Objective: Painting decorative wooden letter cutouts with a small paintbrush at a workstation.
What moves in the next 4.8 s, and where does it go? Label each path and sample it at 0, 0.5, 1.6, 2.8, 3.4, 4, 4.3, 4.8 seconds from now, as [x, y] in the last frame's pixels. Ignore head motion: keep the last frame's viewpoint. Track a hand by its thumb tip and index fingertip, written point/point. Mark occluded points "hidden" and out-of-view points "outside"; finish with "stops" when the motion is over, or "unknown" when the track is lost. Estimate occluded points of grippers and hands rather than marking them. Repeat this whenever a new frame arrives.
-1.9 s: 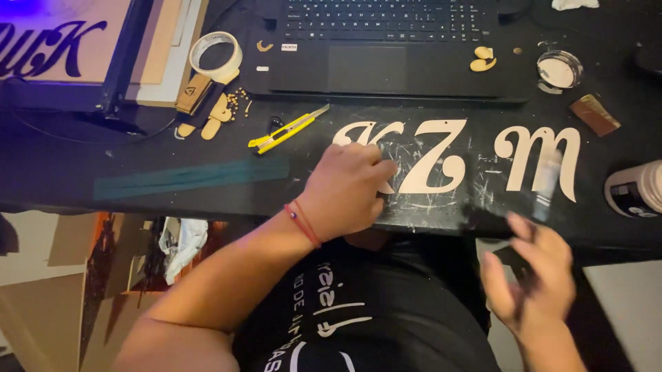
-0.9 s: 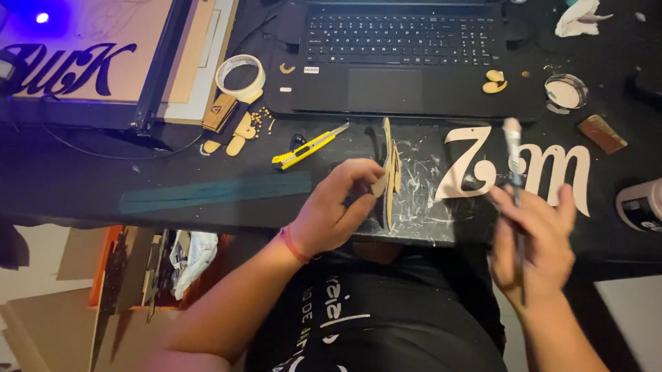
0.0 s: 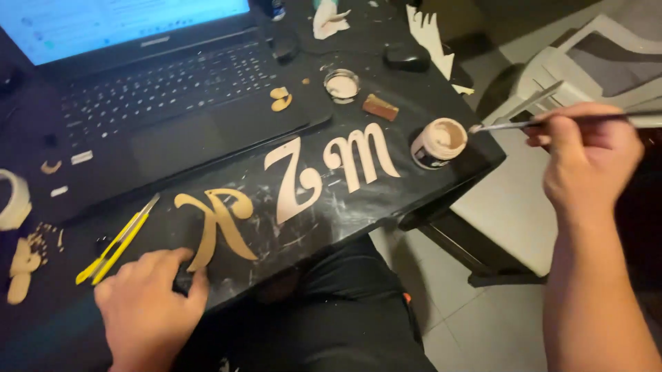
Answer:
wooden letter K cutout: [215, 222] [227, 215] [218, 227] [234, 220] [222, 222] [222, 221] [229, 218] [238, 197]
black-handled paintbrush: [564, 121] [516, 111] [503, 119] [331, 198] [312, 228] [308, 224] [307, 226] [322, 223]
left hand: [201, 274]/[190, 257] [197, 259]/[199, 256] [190, 277]/[191, 265] [221, 267]/[213, 258] [207, 268]/[205, 267] [197, 268]/[196, 255] [209, 237]/[204, 246] [216, 215]/[214, 223]
right hand: [557, 115]/[556, 118] [495, 111]/[498, 113] [480, 121]/[484, 125] [326, 195]/[343, 191] [291, 229]/[299, 228] [283, 224]/[291, 223] [282, 228]/[290, 224] [301, 223]/[309, 220]

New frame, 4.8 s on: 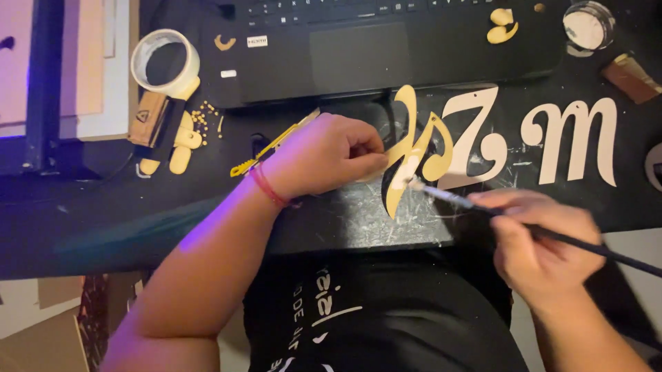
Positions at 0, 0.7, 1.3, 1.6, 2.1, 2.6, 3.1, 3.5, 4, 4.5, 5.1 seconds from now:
black-handled paintbrush: [533, 227] [518, 206] [504, 221] [504, 247] [499, 248] [493, 266] [497, 271] [502, 259] [516, 252] [512, 263] [520, 235]
left hand: [381, 160]/[373, 167] [376, 159]/[356, 168] [378, 160]/[344, 164] [377, 161]/[345, 162] [378, 161]/[343, 162] [378, 161]/[345, 163] [377, 153]/[357, 161] [377, 152]/[354, 163] [377, 154]/[337, 156] [377, 155]/[335, 156] [379, 156]/[340, 163]
right hand: [498, 214]/[508, 214] [502, 195]/[507, 206] [475, 211]/[482, 210] [475, 235]/[482, 233] [472, 238]/[481, 234] [461, 252]/[471, 248] [477, 262]/[489, 260] [476, 253]/[493, 246] [514, 258]/[533, 255] [490, 255]/[507, 253] [514, 238]/[534, 235]

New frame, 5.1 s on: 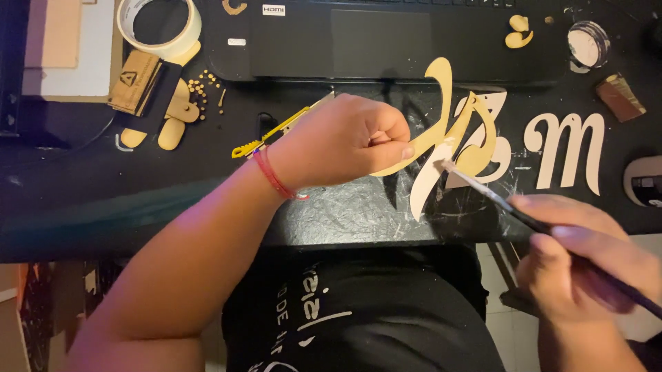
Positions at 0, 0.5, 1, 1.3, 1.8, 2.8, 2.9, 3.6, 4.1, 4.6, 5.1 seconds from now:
wooden letter K cutout: [448, 134] [450, 141] [449, 145] [450, 144] [451, 152] [455, 162] [456, 161] [456, 168] stops
black-handled paintbrush: [548, 234] [551, 247] [550, 248] [543, 281] [598, 210] [619, 207] [630, 205] [635, 207] [647, 194] [636, 203] [627, 211]
left hand: [404, 146]/[365, 150] [405, 150]/[363, 152] [404, 156]/[364, 160] [402, 155]/[368, 159] [405, 163]/[372, 171] [403, 170]/[368, 167] [401, 169]/[367, 166] [404, 174]/[368, 168] [404, 176]/[369, 179] [404, 174]/[368, 173] [402, 173]/[367, 167]
right hand: [544, 236]/[560, 234] [514, 237]/[534, 234] [514, 231]/[528, 225] [501, 264]/[517, 258] [581, 205]/[592, 206] [586, 187]/[606, 192] [614, 201]/[643, 203] [606, 193]/[619, 196] [625, 184]/[650, 188] [639, 198]/[653, 200] [588, 184]/[588, 197]

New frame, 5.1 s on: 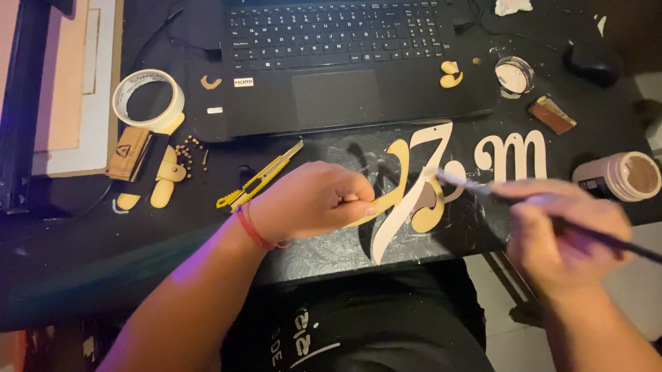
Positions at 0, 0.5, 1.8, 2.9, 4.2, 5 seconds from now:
wooden letter K cutout: [408, 195] [396, 193] [361, 172] [388, 181] [389, 185] [374, 204]
black-handled paintbrush: [550, 216] outside outside [511, 215] [516, 220] [482, 231]
left hand: [366, 205]/[333, 203] [371, 207]/[353, 210] [335, 186]/[321, 199] [349, 189]/[337, 199] [353, 191]/[331, 201] [340, 200]/[328, 211]
right hand: [517, 197]/[520, 208] outside outside [492, 212]/[497, 206] [507, 215]/[510, 215] [466, 228]/[468, 224]

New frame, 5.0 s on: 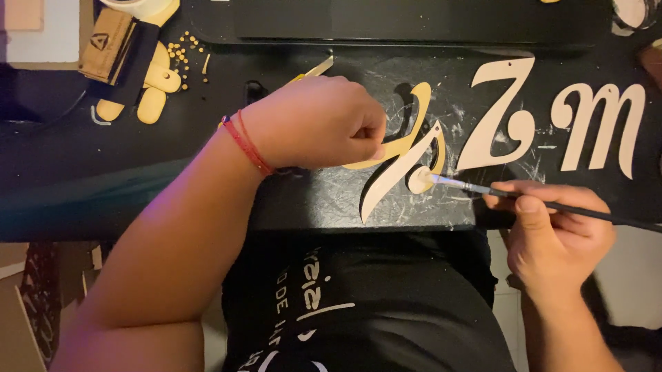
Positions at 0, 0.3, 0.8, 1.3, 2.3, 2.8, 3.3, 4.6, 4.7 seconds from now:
wooden letter K cutout: [411, 152] [412, 152] [417, 150] [430, 147] [437, 152] [438, 156] [438, 155] [437, 167] [433, 163]
black-handled paintbrush: [543, 204] [545, 208] [559, 207] [590, 222] [600, 233] [587, 252] [605, 229] [641, 225] [639, 235]
left hand: [367, 142]/[351, 154] [369, 144]/[351, 154] [376, 147]/[356, 153] [387, 145]/[367, 153] [387, 146]/[365, 156] [383, 150]/[367, 158] [379, 146]/[363, 159] [390, 159]/[373, 165] [388, 157]/[363, 161]
right hand: [524, 198]/[524, 193] [526, 205]/[533, 201] [555, 200]/[557, 201] [565, 212]/[570, 211] [602, 240]/[610, 236] [557, 250]/[557, 240] [583, 219]/[591, 222] [635, 224]/[644, 224] [641, 237]/outside

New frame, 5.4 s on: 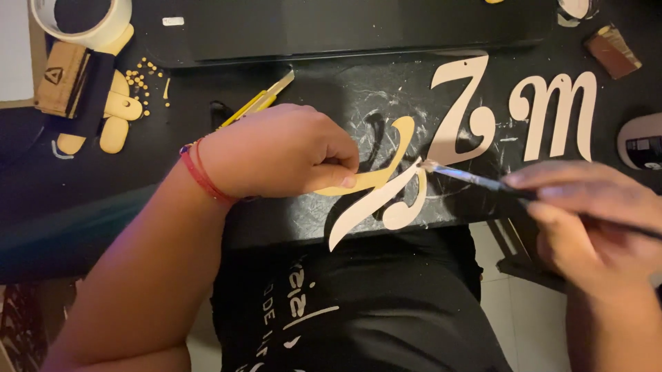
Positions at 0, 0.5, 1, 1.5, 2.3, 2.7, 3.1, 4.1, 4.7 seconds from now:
wooden letter K cutout: [391, 183] [390, 188] [392, 189] [397, 201] [406, 169] [399, 163] [403, 162] [399, 169] [404, 174]
black-handled paintbrush: [548, 202] [532, 260] [552, 211] [560, 215] [534, 251] [470, 283] [537, 231] [470, 270] [526, 245]
left hand: [345, 177]/[330, 185] [347, 178]/[332, 183] [347, 183]/[331, 186] [353, 194]/[338, 198] [358, 170]/[338, 176] [355, 161]/[320, 167] [359, 160]/[317, 165] [361, 163]/[337, 176] [363, 168]/[336, 183]
right hand: [534, 203]/[539, 199] [497, 261]/[503, 253] [540, 211]/[554, 203] [543, 221]/[544, 214] [510, 241]/[521, 226] [454, 286]/[468, 274] [516, 217]/[531, 216] [441, 264]/[454, 253] [498, 232]/[510, 230]

